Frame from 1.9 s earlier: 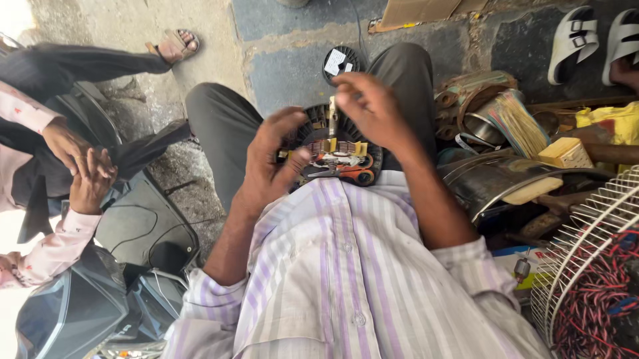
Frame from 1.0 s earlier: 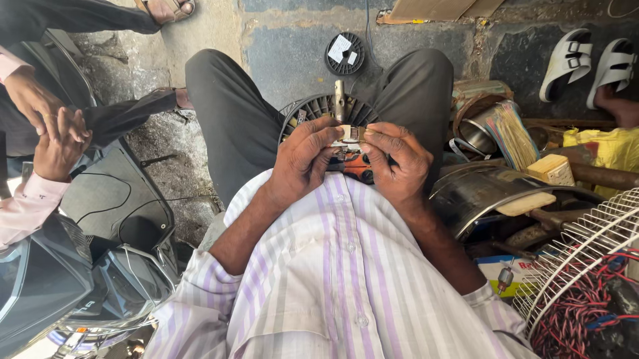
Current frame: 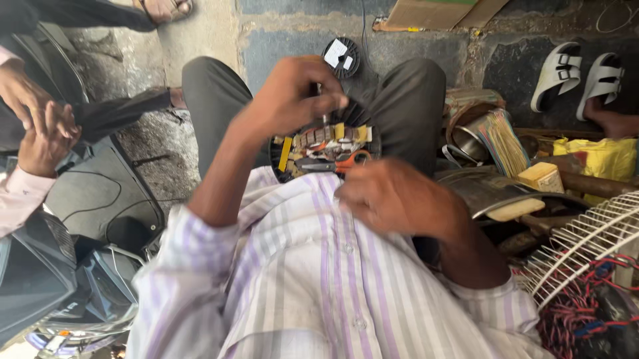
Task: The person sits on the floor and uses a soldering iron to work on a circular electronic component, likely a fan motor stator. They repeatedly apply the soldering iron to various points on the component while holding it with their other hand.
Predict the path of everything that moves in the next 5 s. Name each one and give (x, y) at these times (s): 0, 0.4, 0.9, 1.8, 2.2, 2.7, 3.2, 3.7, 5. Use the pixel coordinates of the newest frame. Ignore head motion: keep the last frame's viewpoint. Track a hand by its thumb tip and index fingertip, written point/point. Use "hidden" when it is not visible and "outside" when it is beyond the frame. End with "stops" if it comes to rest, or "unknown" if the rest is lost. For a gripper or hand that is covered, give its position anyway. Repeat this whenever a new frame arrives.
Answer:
left hand: (340, 118)/(330, 112) (324, 98)/(303, 102) (324, 131)/(310, 133) (344, 116)/(346, 110) (347, 90)/(332, 83) (326, 101)/(310, 103) (325, 120)/(314, 120) (326, 163)/(325, 159) (347, 108)/(318, 105)
right hand: (358, 178)/(356, 178) (343, 71)/(347, 67) (329, 83)/(333, 76) (360, 183)/(355, 180) (362, 102)/(373, 94) (335, 73)/(343, 68) (338, 88)/(340, 79) (342, 116)/(340, 106) (349, 89)/(354, 84)

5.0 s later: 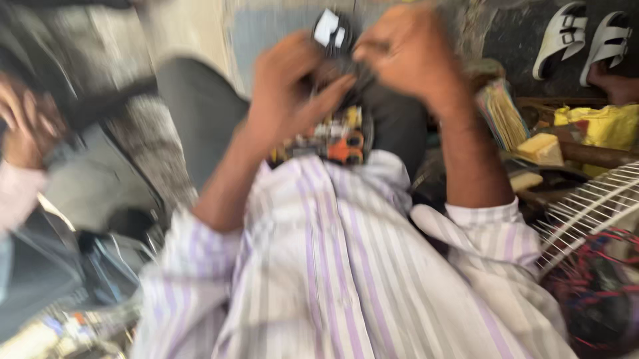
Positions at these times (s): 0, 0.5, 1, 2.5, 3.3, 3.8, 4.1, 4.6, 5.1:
fan motor stator with metal shaft: (321, 128) (321, 128) (321, 128) (321, 128) (323, 148) (325, 131) (336, 132) (341, 160) (348, 159)
left hand: (350, 83)/(320, 79) (321, 74)/(310, 83) (323, 122)/(315, 118) (340, 93)/(340, 87) (315, 154)/(305, 114) (325, 144)/(319, 126) (323, 139)/(334, 117) (315, 145)/(324, 127) (328, 156)/(331, 135)
right hand: (352, 65)/(357, 59) (349, 60)/(353, 50) (340, 78)/(339, 71) (350, 162)/(356, 158) (360, 100)/(363, 95) (331, 73)/(335, 68) (334, 71)/(338, 68) (354, 82)/(351, 56) (331, 117)/(318, 110)

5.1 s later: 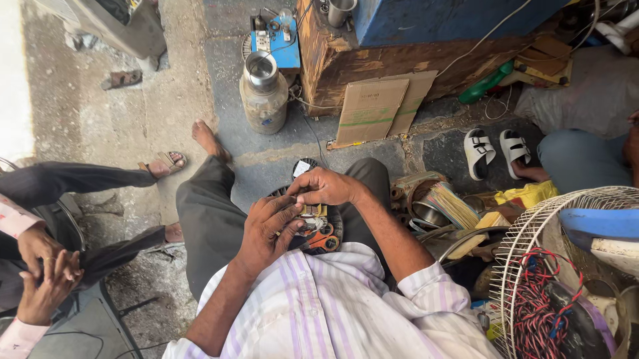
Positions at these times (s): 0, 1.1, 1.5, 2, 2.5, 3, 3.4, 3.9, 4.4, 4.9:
fan motor stator with metal shaft: (308, 212) (296, 201) (296, 201) (296, 201) (296, 201) (292, 220) (293, 215) (312, 213) (305, 212) (306, 211)
left hand: (300, 226)/(299, 208) (310, 199)/(305, 194) (295, 186)/(285, 190) (303, 219)/(298, 215) (311, 246)/(311, 237) (300, 240)/(294, 200) (299, 232)/(291, 198) (315, 220)/(317, 210) (303, 225)/(304, 210) (303, 225)/(304, 214)
right hand: (301, 203)/(291, 200) (319, 253)/(322, 247) (321, 172)/(323, 167) (315, 181)/(314, 176) (319, 240)/(325, 234) (324, 200)/(323, 187) (324, 225)/(328, 217) (327, 217)/(329, 208) (322, 221)/(324, 210) (320, 201)/(311, 189)

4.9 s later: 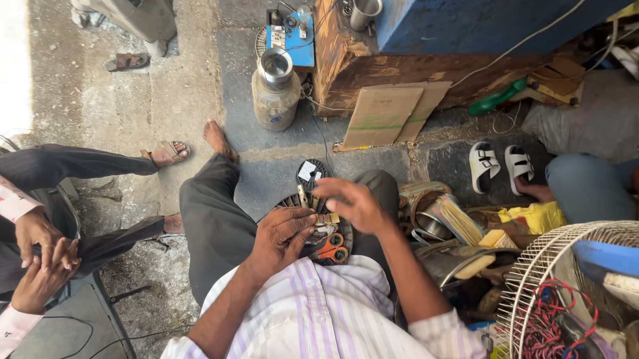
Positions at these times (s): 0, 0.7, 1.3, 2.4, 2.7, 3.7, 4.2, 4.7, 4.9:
fan motor stator with metal shaft: (318, 221) (312, 208) (312, 208) (312, 208) (312, 208) (312, 208) (312, 208) (306, 207) (316, 201)
left hand: (310, 232)/(312, 221) (317, 202)/(302, 205) (319, 232)/(322, 228) (320, 189)/(316, 185) (313, 217)/(307, 214) (316, 221)/(306, 226) (319, 184)/(314, 179) (325, 238)/(329, 225) (320, 221)/(316, 212)
right hand: (328, 207)/(320, 194) (332, 189)/(334, 183) (323, 246)/(328, 241) (338, 254)/(340, 251) (323, 179)/(323, 174) (333, 241)/(329, 237) (339, 245)/(340, 243) (339, 230)/(322, 222) (323, 178)/(324, 170)

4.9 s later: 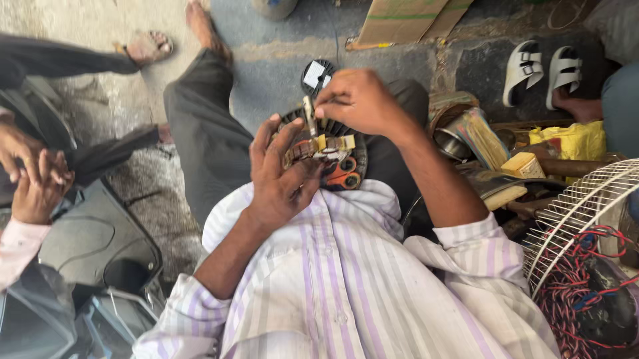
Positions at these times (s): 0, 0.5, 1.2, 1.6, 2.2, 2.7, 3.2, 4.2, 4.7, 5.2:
fan motor stator with metal shaft: (318, 149) (324, 148) (306, 184) (308, 158) (315, 177) (315, 177) (315, 177) (315, 177) (309, 175) (310, 171)
left hand: (322, 170)/(317, 161) (318, 173)/(311, 170) (307, 215)/(306, 212) (328, 202)/(335, 185) (341, 173)/(343, 164) (314, 140)/(314, 140) (257, 129)/(261, 123) (253, 130)/(258, 130) (256, 131)/(259, 133) (252, 139)/(253, 140)
right hand: (325, 118)/(326, 108) (332, 195)/(339, 191) (324, 192)/(328, 183) (334, 206)/(313, 197) (346, 152)/(347, 145) (352, 141)/(354, 134) (412, 13)/outside outside (269, 156)/(288, 149) (271, 156)/(299, 148)

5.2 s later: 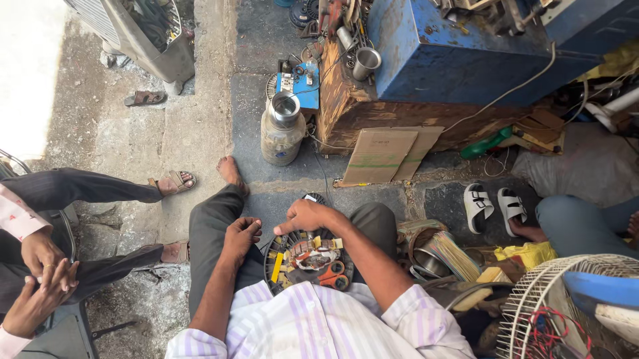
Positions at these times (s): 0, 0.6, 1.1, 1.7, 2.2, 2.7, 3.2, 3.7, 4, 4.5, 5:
fan motor stator with metal shaft: (312, 248) (312, 250) (325, 242) stops
left hand: (259, 221)/(260, 223) (256, 225)/(255, 224) (314, 252)/(315, 235) (323, 222)/(318, 217) (323, 257)/(322, 255) (323, 227)/(318, 224) (327, 218)/(322, 216) (326, 212)/(315, 213) (328, 254)/(318, 251) (333, 236)/(325, 233) (320, 282)/(317, 281)
right hand: (277, 234)/(302, 228) (278, 235)/(303, 229) (298, 209)/(297, 200) (325, 216)/(326, 211) (338, 264)/(343, 259) (337, 285)/(338, 280) (338, 244)/(341, 240) (334, 214)/(336, 209) (343, 263)/(340, 257) (343, 199)/(345, 194) (331, 248)/(332, 246)

